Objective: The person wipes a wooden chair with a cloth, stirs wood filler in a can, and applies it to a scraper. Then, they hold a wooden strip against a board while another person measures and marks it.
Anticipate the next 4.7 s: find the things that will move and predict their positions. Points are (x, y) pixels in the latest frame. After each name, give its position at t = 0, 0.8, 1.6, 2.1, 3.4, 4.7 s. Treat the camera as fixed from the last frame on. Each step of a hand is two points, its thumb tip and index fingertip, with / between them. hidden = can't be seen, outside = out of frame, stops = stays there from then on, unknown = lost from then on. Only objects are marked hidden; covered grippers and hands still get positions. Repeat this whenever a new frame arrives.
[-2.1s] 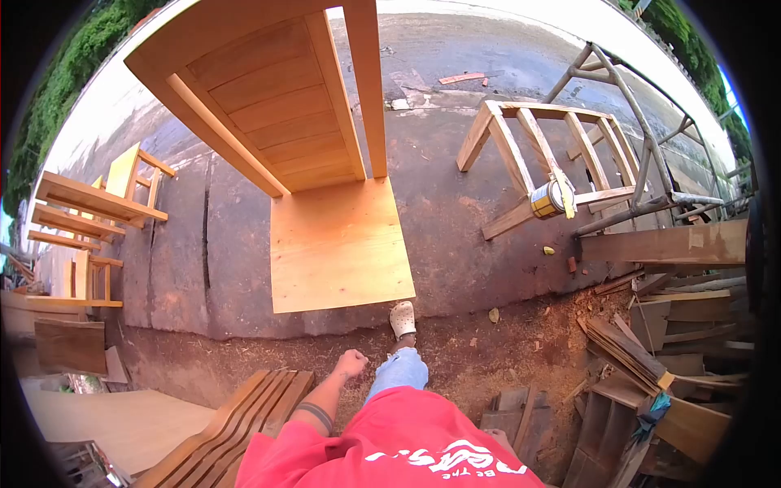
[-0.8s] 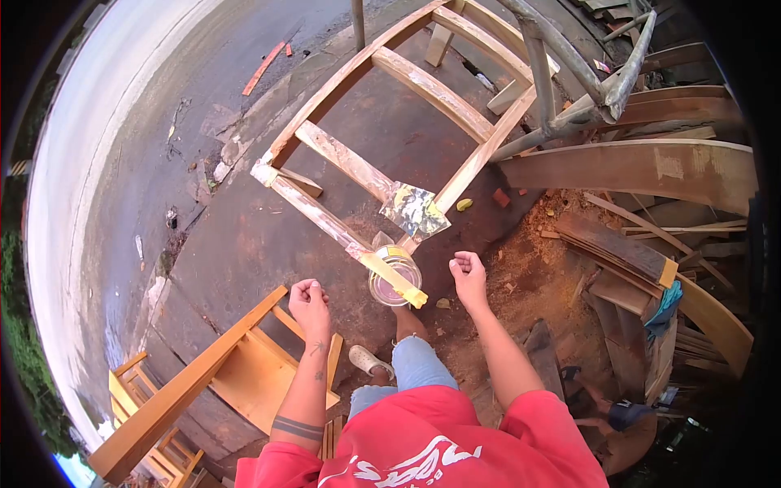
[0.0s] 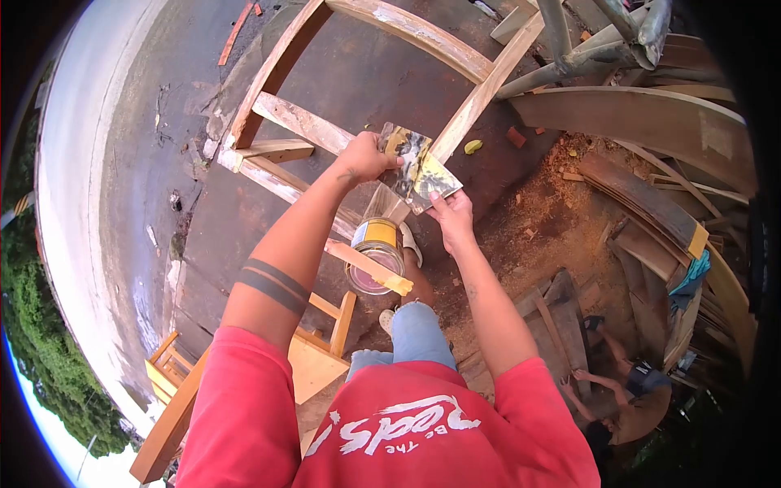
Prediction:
grey mottled metal scraper: (403, 156) (223, 436) (202, 425) (250, 457) outside outside
yellow-stained metal scraper: (434, 183) (219, 417) (243, 441) (246, 448) (256, 476) (254, 481)
left hand: (403, 164)/(389, 159) (231, 452)/(210, 447) (208, 437)/(198, 425) (237, 464)/(232, 449) outside outside
right hand: (432, 191)/(435, 181) (230, 434)/(216, 409) (246, 450)/(243, 433) (248, 457)/(249, 443) (252, 483)/(251, 470) (254, 487)/(251, 477)

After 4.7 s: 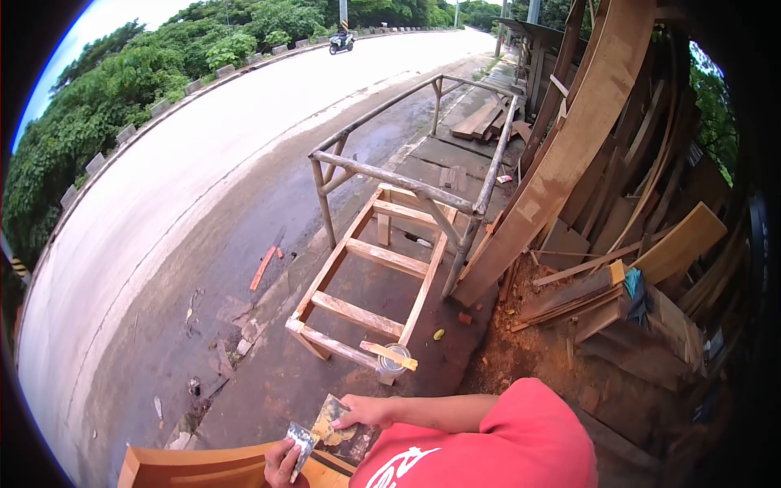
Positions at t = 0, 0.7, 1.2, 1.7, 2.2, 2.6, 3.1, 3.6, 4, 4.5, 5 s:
grey mottled metal scraper: (299, 447) (301, 464) (299, 477) outside outside outside (288, 467) (293, 462) (298, 457) outside (318, 464)
yellow-stained metal scraper: (334, 421) (330, 422) (324, 453) (322, 487) (385, 442) (426, 415) (407, 425) (409, 420) (399, 422) (402, 416) (335, 425)
left hand: (299, 457)/(297, 449) (303, 478)/(297, 467) (285, 478)/(288, 469) outside outside outside (295, 471)/(290, 466) (316, 459)/(313, 450) (305, 453)/(302, 449) outside (315, 469)/(310, 463)
right hand: (333, 427)/(329, 428) (330, 426)/(327, 429) (328, 458)/(323, 458) outside (386, 445)/(387, 445) (423, 414)/(425, 415) (404, 425)/(402, 424) (405, 419)/(405, 417) (397, 422)/(395, 422) (400, 416)/(398, 414) (337, 421)/(331, 425)

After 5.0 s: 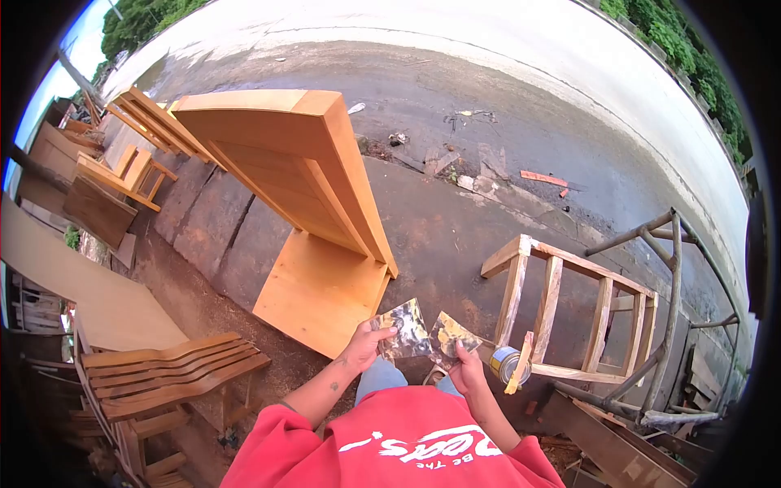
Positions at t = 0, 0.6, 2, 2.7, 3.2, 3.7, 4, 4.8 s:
grey mottled metal scraper: (402, 332) (524, 376) (507, 465) (512, 444) (538, 439) (556, 442) (540, 451) (578, 426)
yellow-stained metal scraper: (453, 338) (545, 362) (522, 467) (530, 448) (557, 436) (571, 434) (550, 445) (590, 414)
wooden stirring stick: (520, 362) (520, 362) (525, 378) (520, 383) (518, 384) (529, 368) (535, 366) (555, 347)
round metal can lid: (515, 368) (515, 368) (515, 368) (515, 368) (515, 368) (515, 368) (516, 370) (546, 336)
left hand: (395, 331)/(399, 320) (511, 387)/(504, 388) (517, 395)/(541, 366) (520, 386)/(537, 367) (520, 387)/(538, 365) (530, 365)/(535, 360) (536, 363)/(540, 359) (552, 348)/(552, 344)
right hand: (459, 341)/(451, 332) (533, 383)/(536, 367) (511, 469)/(517, 465) (517, 449)/(524, 444) (545, 442)/(550, 435) (562, 442)/(566, 435) (546, 451)/(546, 445) (585, 427)/(586, 420)

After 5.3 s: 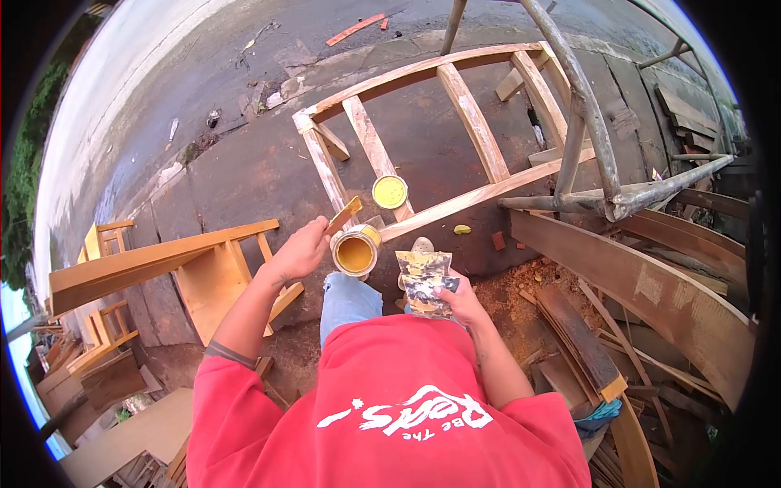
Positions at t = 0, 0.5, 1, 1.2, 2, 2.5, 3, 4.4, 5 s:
grey mottled metal scraper: (428, 293) (369, 295) (367, 296) (369, 295) (373, 302) (388, 306) (399, 298) (405, 288) (372, 317)
yellow-stained metal scraper: (423, 266) (356, 288) (358, 286) (359, 284) (364, 286) (373, 283) (382, 281) (386, 273) (344, 308)
wooden stirring stick: (343, 217) (349, 252) (349, 253) (349, 253) (349, 255) (337, 266) (342, 263) (343, 267) (330, 291)
left hand: (327, 239)/(327, 232) (333, 260)/(334, 256) (348, 256)/(348, 254) (352, 254)/(351, 253) (338, 255)/(336, 250) (312, 278)/(317, 272) (325, 279)/(329, 270) (334, 284)/(335, 278) (314, 305)/(321, 285)
right hand: (433, 290)/(429, 272) (380, 302)/(369, 287) (377, 305)/(370, 293) (378, 303)/(371, 286) (379, 302)/(376, 288) (392, 300)/(391, 279) (402, 294)/(398, 267) (410, 286)/(396, 258) (380, 317)/(361, 282)

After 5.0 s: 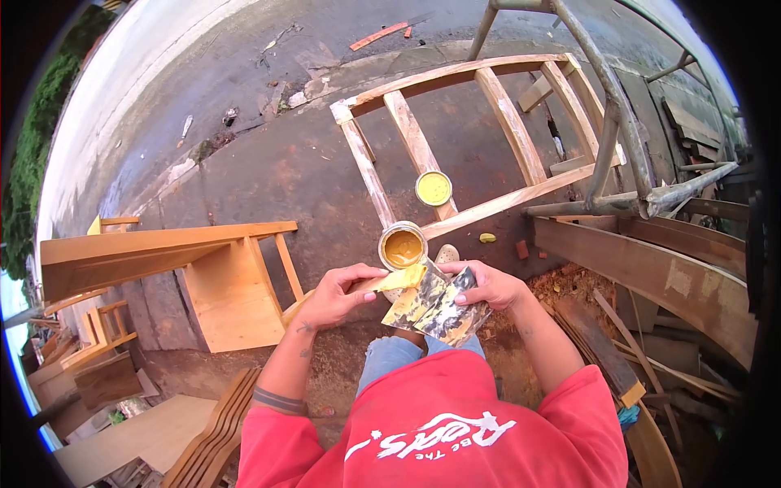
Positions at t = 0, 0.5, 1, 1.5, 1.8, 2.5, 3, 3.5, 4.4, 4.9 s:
grey mottled metal scraper: (447, 309) (437, 396) (413, 440) (427, 435) (436, 431) (434, 445) (434, 431) (435, 446) (502, 398) (478, 420)
yellow-stained metal scraper: (414, 299) (400, 388) (368, 441) (372, 442) (378, 441) (375, 449) (380, 436) (375, 453) (465, 391) (483, 401)
wooden stirring stick: (395, 281) (370, 377) (316, 453) (312, 475) (318, 476) outside (272, 475) (316, 449) (368, 326) (395, 238)
left hand: (375, 297)/(384, 273) (330, 376)/(351, 362) (266, 441)/(278, 448) (244, 464)/(264, 473) (241, 468)/(265, 477) (255, 480)/outside (226, 464)/outside (263, 461)/(283, 455) (336, 337)/(365, 294) unknown
right hand: (459, 307)/(431, 270) (450, 392)/(418, 348) (433, 441)/(380, 389) (445, 435)/(381, 383) (454, 429)/(382, 380) (448, 440)/(369, 386) (446, 423)/(369, 372) (452, 444)/(369, 395) (528, 389)/(499, 330) unknown

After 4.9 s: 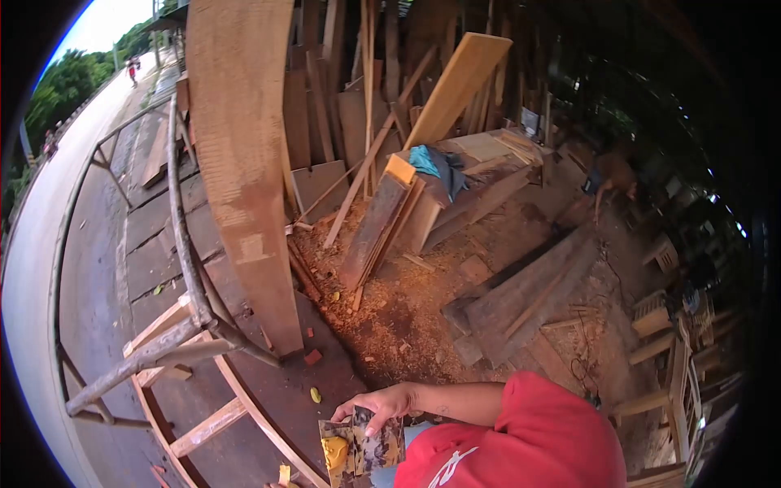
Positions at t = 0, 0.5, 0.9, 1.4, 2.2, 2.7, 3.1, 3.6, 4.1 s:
grey mottled metal scraper: outside outside outside outside outside (530, 484) (550, 473) (598, 395) (545, 401)
yellow-stained metal scraper: outside outside outside outside outside (511, 476) (540, 457) (596, 383) (553, 396)
long wooden strip: (545, 290) (545, 290) (545, 290) (545, 290) (545, 290) (545, 290) (545, 290) (545, 290) (510, 331)

